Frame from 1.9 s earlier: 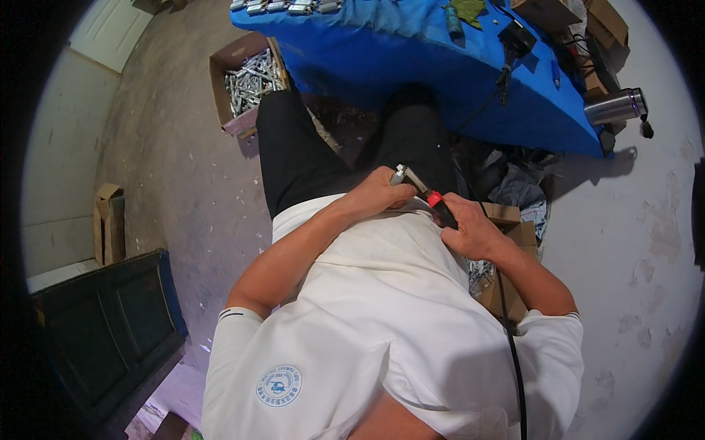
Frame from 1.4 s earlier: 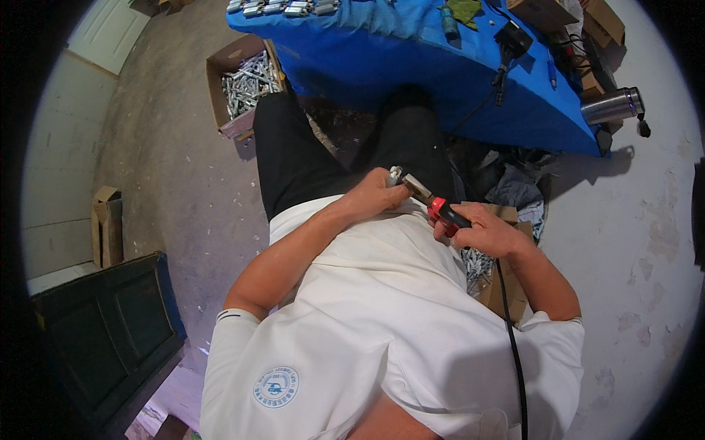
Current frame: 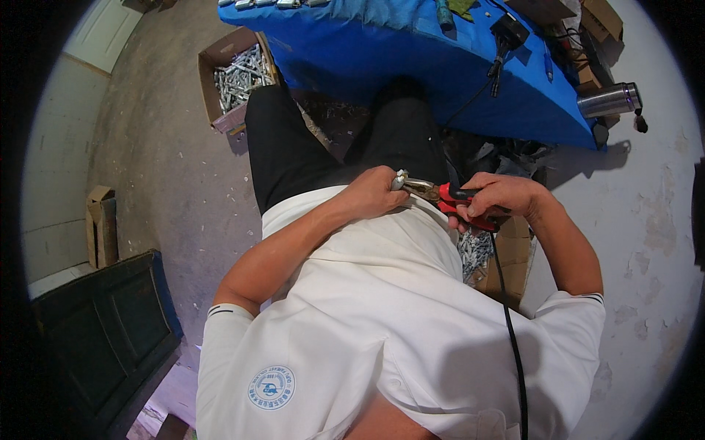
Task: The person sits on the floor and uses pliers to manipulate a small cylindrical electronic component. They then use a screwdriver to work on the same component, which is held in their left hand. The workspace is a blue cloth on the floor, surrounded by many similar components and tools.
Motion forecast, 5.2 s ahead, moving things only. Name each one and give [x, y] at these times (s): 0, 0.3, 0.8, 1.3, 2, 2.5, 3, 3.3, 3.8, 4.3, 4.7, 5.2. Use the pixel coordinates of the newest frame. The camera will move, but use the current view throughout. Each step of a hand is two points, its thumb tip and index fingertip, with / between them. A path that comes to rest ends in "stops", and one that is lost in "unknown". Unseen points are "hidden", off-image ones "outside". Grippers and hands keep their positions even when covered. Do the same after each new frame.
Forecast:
right hand: [472, 213]/[463, 222] [478, 209]/[469, 219] [470, 223]/[463, 229] [471, 217]/[465, 224] [480, 210]/[471, 222] [477, 206]/[468, 220] [477, 207]/[473, 223] [472, 213]/[468, 229] [473, 209]/[469, 224] [475, 209]/[471, 229] [470, 214]/[453, 228] [454, 224]/[455, 217]

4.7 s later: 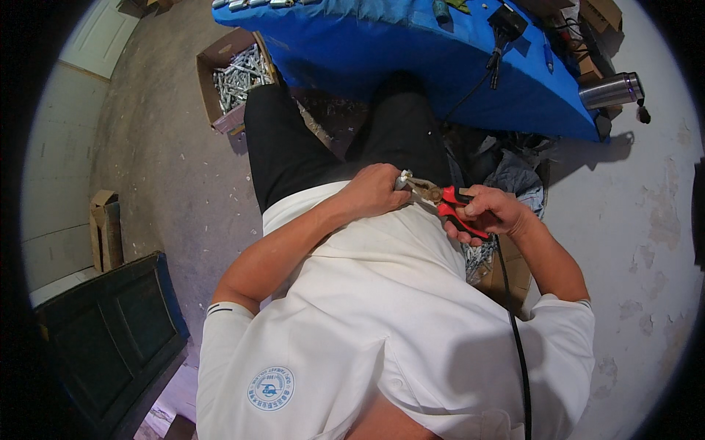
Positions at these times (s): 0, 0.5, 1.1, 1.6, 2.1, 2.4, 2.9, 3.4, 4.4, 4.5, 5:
red and black pliers: [448, 200] [442, 199] [444, 194] [446, 176] [444, 193] [440, 198] [444, 194] stops
small silver cylindrical component: [401, 181] [397, 176] [396, 176] [391, 170] [391, 171] [395, 173] [397, 175] stops
right hand: [471, 209]/[455, 223] [456, 219]/[457, 212] [465, 215]/[458, 203] [460, 196]/[459, 180] [466, 221]/[448, 222] [460, 219]/[448, 225] [462, 219]/[460, 222] [467, 218]/[460, 219] [465, 218]/[466, 219] [465, 219]/[470, 220] [466, 210]/[463, 205]

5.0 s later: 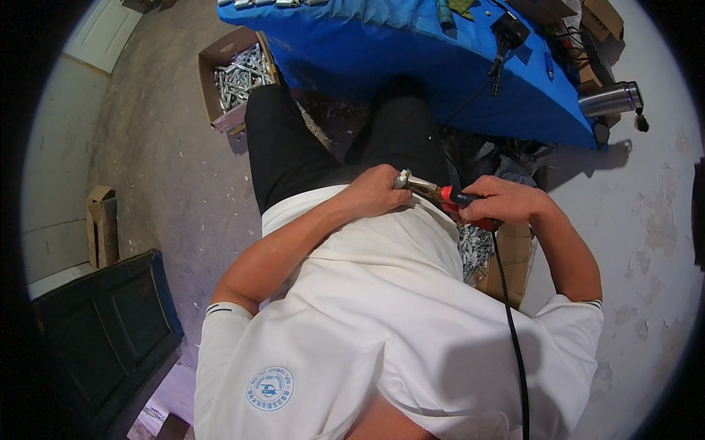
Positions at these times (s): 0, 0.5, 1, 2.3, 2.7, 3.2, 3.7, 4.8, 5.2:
red and black pliers: [446, 197] [444, 194] [442, 195] [438, 197] [432, 196] [444, 179] [435, 199] stops
right hand: [465, 214]/[462, 210] [464, 217]/[473, 220] [461, 217]/[472, 218] [451, 225]/[457, 226] [449, 223]/[462, 224] [452, 203]/[458, 198] [447, 224]/[445, 226] [451, 220]/[450, 227] [449, 220]/[452, 226]

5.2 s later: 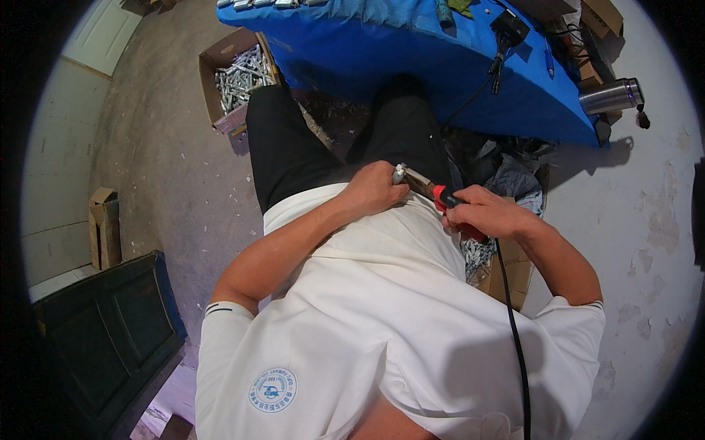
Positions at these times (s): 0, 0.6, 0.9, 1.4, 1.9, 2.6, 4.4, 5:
red and black pliers: [439, 195] [443, 197] [440, 195] [433, 190] [432, 185] [425, 181] [439, 189] [430, 197]
small silver cylindrical component: [398, 174] [400, 175] [398, 174] [392, 170] [388, 170] [383, 171] [393, 171] [395, 173]
left hand: [404, 191]/[391, 191] [407, 190]/[397, 193] [408, 188]/[395, 195] [408, 185]/[401, 196] [405, 185]/[402, 193] [406, 189]/[410, 192] [408, 184]/[399, 195] [403, 181]/[397, 189]
right hand: [451, 220]/[454, 225] [452, 221]/[454, 224] [450, 220]/[452, 218] [444, 214]/[440, 197] [443, 210]/[436, 189] [437, 204]/[429, 183] [446, 220]/[437, 201] [434, 226]/[430, 209]

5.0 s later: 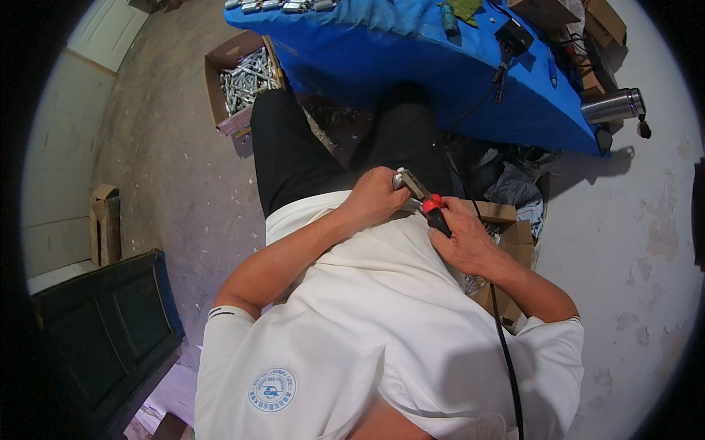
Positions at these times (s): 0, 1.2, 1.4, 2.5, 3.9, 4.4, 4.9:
red and black pliers: [432, 205] [468, 156] [512, 95] [469, 18] stops
small silver cylindrical component: [398, 180] [394, 174] [395, 162] [365, 116] outside [359, 2] [356, 0]
left hand: [405, 189]/[399, 196] [418, 184]/[397, 200] [417, 171]/[395, 188] [390, 128]/[377, 144] [371, 147]/[362, 159] stops
right hand: [434, 234]/[431, 216] [464, 169]/[459, 178] [507, 109]/[513, 121] [469, 15]/[477, 12] [382, 9]/[386, 4] [376, 19]/[380, 9] [366, 14]/[373, 9]

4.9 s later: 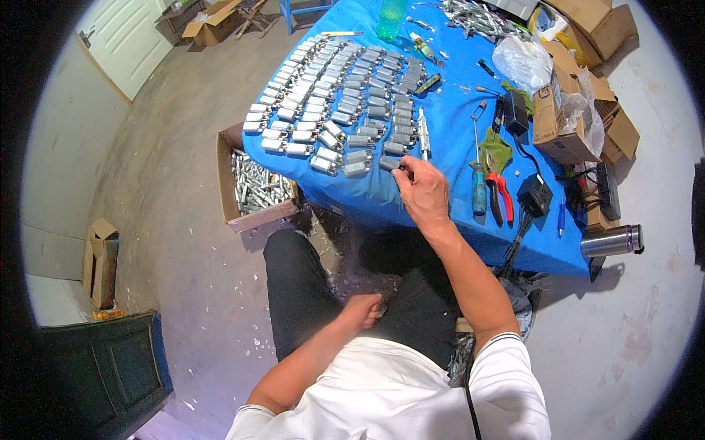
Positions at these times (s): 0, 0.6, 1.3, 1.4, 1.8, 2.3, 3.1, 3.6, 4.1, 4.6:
long silver metal assembly: [424, 134] [425, 133] [418, 250] [418, 259] [443, 247] [432, 200] [432, 190] [426, 195] [426, 195] hidden
teal-handled screwdriver: [478, 166] [478, 166] [478, 166] [478, 166] [478, 166] [478, 165] [482, 252] [475, 252] [476, 243] [482, 240]
left hand: [380, 295]/[373, 307] [379, 294]/[371, 307] [356, 245]/[368, 278] [362, 232]/[372, 266] [429, 246]/[411, 268] [432, 221]/[412, 239] [430, 204]/[414, 227] [413, 194]/[411, 226] [414, 192]/[407, 226] unknown
right hand: [397, 172]/[403, 164] [433, 157]/[434, 161] [457, 252]/[458, 245] [457, 255]/[458, 250] [465, 236]/[467, 229] [468, 196]/[480, 179] [493, 284]/[499, 264] [491, 279]/[495, 260] [493, 271]/[497, 252] [499, 266]/[501, 249]

